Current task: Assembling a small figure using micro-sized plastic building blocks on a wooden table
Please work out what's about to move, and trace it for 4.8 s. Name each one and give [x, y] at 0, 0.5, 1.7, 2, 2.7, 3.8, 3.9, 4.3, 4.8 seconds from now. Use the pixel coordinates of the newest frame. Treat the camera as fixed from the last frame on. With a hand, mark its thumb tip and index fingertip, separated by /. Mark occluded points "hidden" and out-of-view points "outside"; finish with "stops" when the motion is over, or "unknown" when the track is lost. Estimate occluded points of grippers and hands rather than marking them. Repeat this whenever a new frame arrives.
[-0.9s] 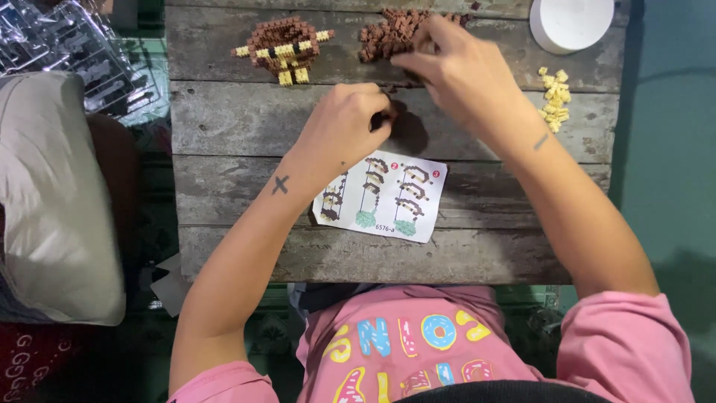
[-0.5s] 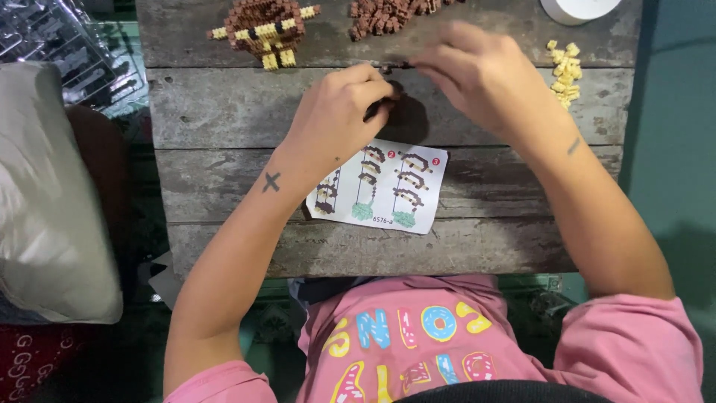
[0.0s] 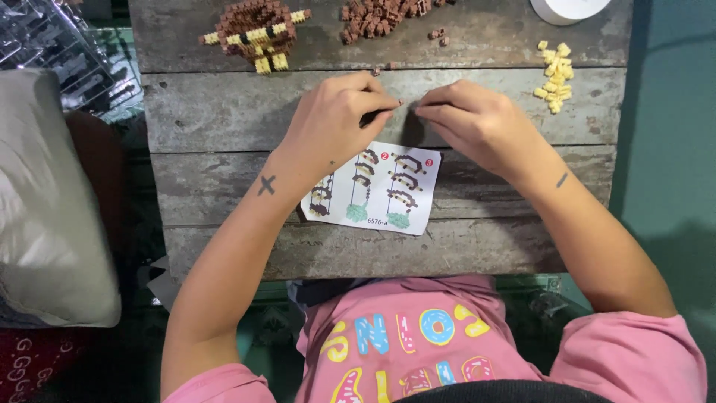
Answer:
right hand: [427, 118]/[421, 110] [413, 112]/[410, 108] unknown

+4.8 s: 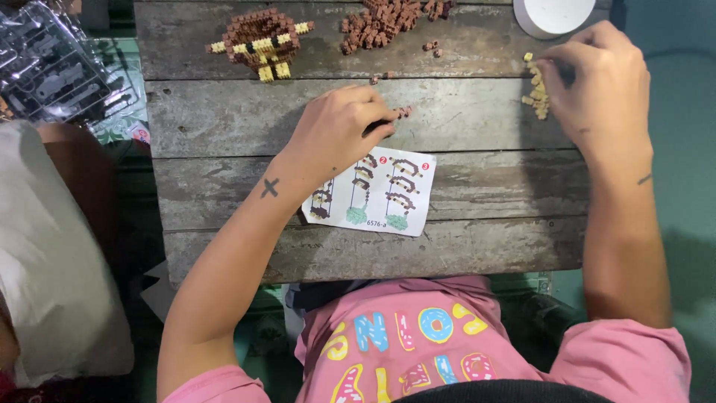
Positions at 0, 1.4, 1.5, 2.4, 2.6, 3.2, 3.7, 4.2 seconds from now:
right hand: [544, 62]/[546, 57] [428, 130]/[425, 128] [425, 129]/[424, 128] [408, 131]/[410, 133] [407, 130]/[408, 135] [529, 102]/[528, 89] [516, 97]/[515, 98] [430, 133]/[427, 125]

